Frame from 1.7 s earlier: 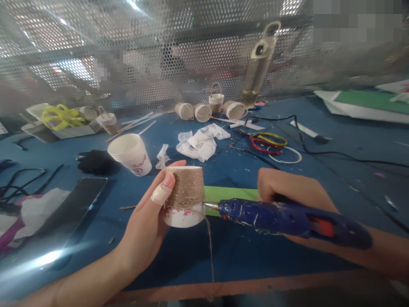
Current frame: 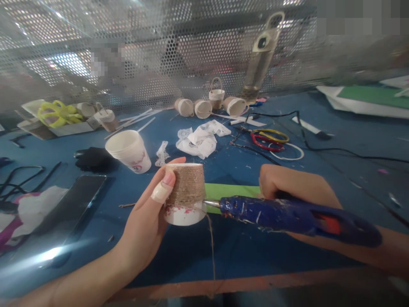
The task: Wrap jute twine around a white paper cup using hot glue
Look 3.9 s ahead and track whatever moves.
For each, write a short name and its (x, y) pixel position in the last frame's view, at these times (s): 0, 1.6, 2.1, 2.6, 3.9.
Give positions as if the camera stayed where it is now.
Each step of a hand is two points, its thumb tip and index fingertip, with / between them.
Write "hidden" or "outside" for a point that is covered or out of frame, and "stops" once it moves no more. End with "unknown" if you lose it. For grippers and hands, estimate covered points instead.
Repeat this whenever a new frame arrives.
twine-wrapped white paper cup: (187, 194) (189, 199) (190, 201) (191, 202) (201, 211)
left hand: (175, 164)/(182, 160) (180, 169)/(193, 166) (183, 170)/(195, 168) (180, 173)/(195, 169) (199, 187)/(209, 179)

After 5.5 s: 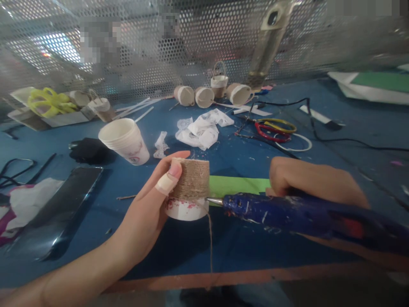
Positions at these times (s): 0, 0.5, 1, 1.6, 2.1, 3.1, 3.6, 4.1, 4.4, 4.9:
twine-wrapped white paper cup: (189, 188) (191, 188) (189, 187) (189, 187) (187, 186) (187, 187) (190, 189) (191, 191) (191, 191) (194, 197)
blue hot glue gun: hidden hidden (310, 217) (308, 221) (309, 221) (310, 220) (311, 222) (307, 224) (306, 224) (300, 233)
left hand: (180, 157)/(187, 155) (186, 159)/(185, 156) (181, 157)/(181, 153) (183, 159)/(182, 154) (181, 159)/(180, 152) (177, 156)/(183, 153) (184, 159)/(187, 156) (181, 144)/(190, 145) (187, 161)/(194, 159) (193, 167)/(199, 163)

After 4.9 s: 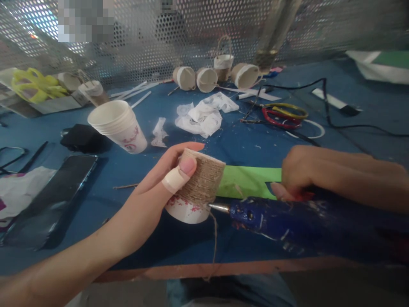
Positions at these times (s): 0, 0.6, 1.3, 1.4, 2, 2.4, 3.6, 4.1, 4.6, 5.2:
blue hot glue gun: (318, 226) (316, 226) (315, 228) (315, 228) (316, 229) (316, 228) (322, 219) stops
left hand: (194, 152)/(201, 149) (199, 151)/(205, 152) (195, 158)/(206, 152) (192, 159)/(205, 152) (198, 159)/(205, 152) (202, 160)/(208, 155) (195, 148)/(203, 148) (189, 142)/(202, 147) (191, 141)/(202, 146) (192, 143)/(202, 148)
right hand: (278, 182)/(303, 202) (280, 185)/(301, 201) (293, 189)/(302, 202) (296, 189)/(301, 202) (295, 189)/(297, 203) (298, 192)/(295, 203) (299, 182)/(305, 199) (296, 174)/(304, 197) (296, 178)/(305, 198) (301, 182)/(307, 199)

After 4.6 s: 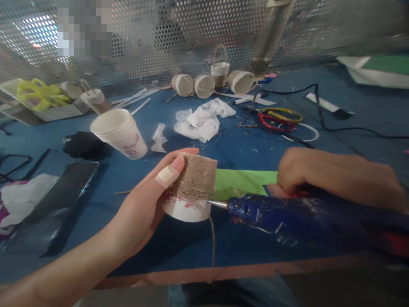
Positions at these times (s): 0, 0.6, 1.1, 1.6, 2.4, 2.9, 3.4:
blue hot glue gun: (316, 221) (317, 221) (317, 221) (314, 228) (309, 230) stops
left hand: (188, 149)/(200, 152) (190, 150)/(200, 154) (190, 150)/(200, 152) (193, 156)/(200, 156) (201, 159)/(205, 159) (201, 160)/(204, 159) (197, 163)/(205, 158)
right hand: (289, 182)/(298, 201) (295, 185)/(299, 201) (297, 185)/(298, 202) (288, 176)/(292, 207) (288, 186)/(290, 206) (293, 193)/(288, 204) (295, 191)/(289, 205)

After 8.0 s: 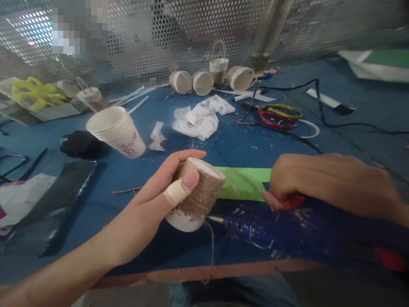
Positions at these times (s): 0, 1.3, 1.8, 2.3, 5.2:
twine-wrapped white paper cup: (195, 194) (191, 189) (188, 186) stops
blue hot glue gun: (314, 232) (314, 229) (315, 226) (316, 223) (318, 220)
left hand: (200, 165)/(206, 157) (195, 152)/(198, 152) (182, 149)/(194, 151) (180, 146)/(195, 149) (179, 148)/(190, 148)

